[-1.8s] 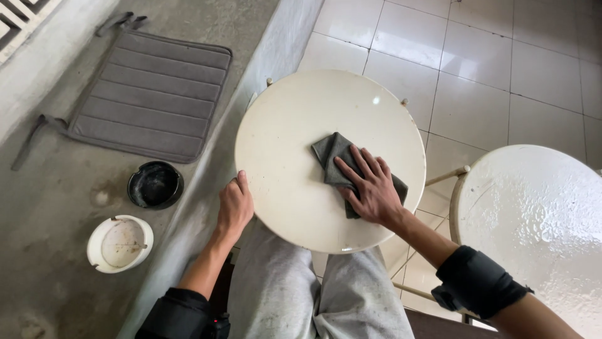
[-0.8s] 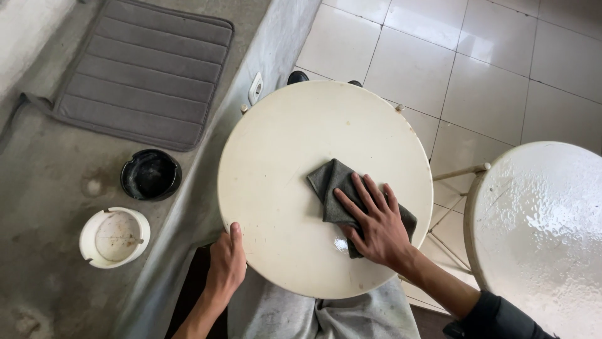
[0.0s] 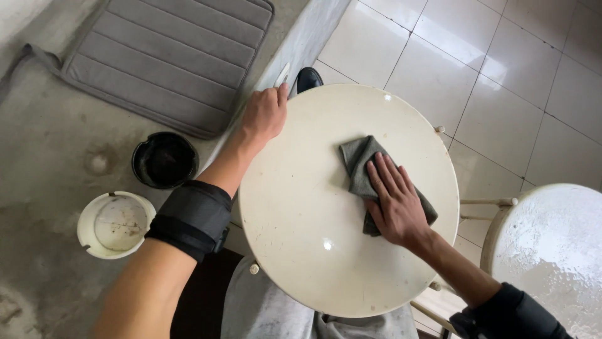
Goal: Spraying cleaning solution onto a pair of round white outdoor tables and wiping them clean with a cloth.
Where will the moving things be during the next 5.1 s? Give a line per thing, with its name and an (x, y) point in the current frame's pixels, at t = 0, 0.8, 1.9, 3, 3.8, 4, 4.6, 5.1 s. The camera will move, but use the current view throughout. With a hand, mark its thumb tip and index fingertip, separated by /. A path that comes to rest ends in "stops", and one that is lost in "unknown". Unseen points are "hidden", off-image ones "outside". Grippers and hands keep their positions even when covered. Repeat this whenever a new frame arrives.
dark grey folded cloth: (382, 184) (322, 117) (350, 278) (301, 197) (436, 211) (444, 164) (418, 247) (410, 149)
left hand: (286, 85)/(279, 105) (275, 81)/(275, 107) (285, 86)/(281, 106) (292, 92)/(281, 103) (286, 94)/(275, 97) stops
right hand: (369, 203)/(371, 163) (302, 116)/(299, 86) (345, 316)/(324, 277) (283, 227)/(263, 192) (419, 223)/(440, 190) (427, 173)/(449, 144) (406, 268)/(424, 230) (388, 160)/(398, 124)

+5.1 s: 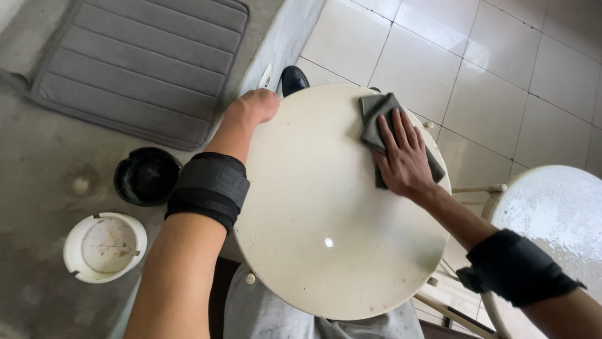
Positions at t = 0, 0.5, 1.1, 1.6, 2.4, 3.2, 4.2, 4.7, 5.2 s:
dark grey folded cloth: (397, 141) (325, 117) (412, 205) (344, 270) (423, 172) (325, 218) (355, 190) (333, 161) (330, 144)
left hand: (268, 98)/(266, 102) (272, 103)/(272, 106) (273, 94)/(267, 102) (271, 92)/(259, 98) (268, 89)/(256, 95) (256, 99)/(250, 102) (272, 92)/(266, 102) stops
right hand: (376, 154)/(384, 117) (312, 127)/(305, 87) (396, 224)/(405, 183) (321, 301)/(327, 256) (402, 186)/(410, 151) (320, 249)/(295, 216) (338, 215)/(327, 177) (311, 187)/(304, 150) (314, 167)/(294, 133)

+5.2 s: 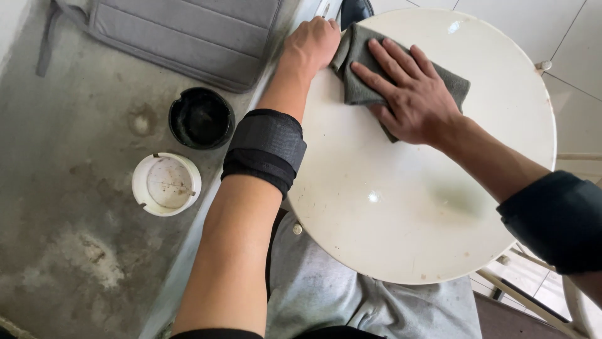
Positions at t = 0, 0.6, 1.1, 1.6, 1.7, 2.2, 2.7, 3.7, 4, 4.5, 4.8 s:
dark grey folded cloth: (397, 81) (393, 175) (418, 178) (467, 95) (465, 121) (467, 202) (528, 106) (454, 76) (431, 193) (443, 92) (447, 47)
right hand: (373, 110)/(353, 67) (368, 209)/(356, 168) (401, 206)/(385, 167) (435, 118)/(448, 74) (429, 145)/(443, 101) (431, 217)/(443, 174) (486, 123)/(509, 79) (419, 103)/(429, 57) (398, 223)/(400, 179) (409, 124)/(414, 74) (404, 77)/(418, 24)

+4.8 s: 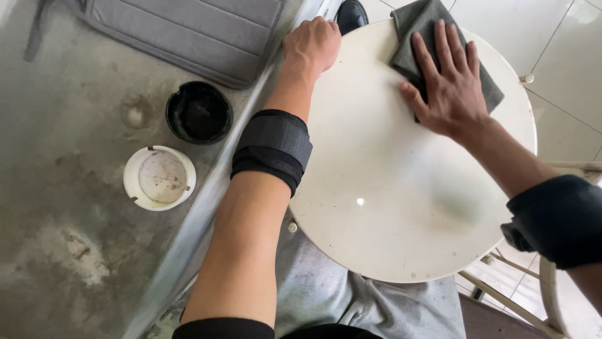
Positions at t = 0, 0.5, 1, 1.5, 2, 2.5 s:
dark grey folded cloth: (444, 60) (392, 204) (405, 127) (373, 220) (420, 90) (425, 209)
right hand: (402, 86)/(417, 37) (361, 240)/(362, 193) (373, 160)/(376, 117) (354, 251)/(343, 212) (393, 121)/(400, 74) (399, 232)/(411, 190)

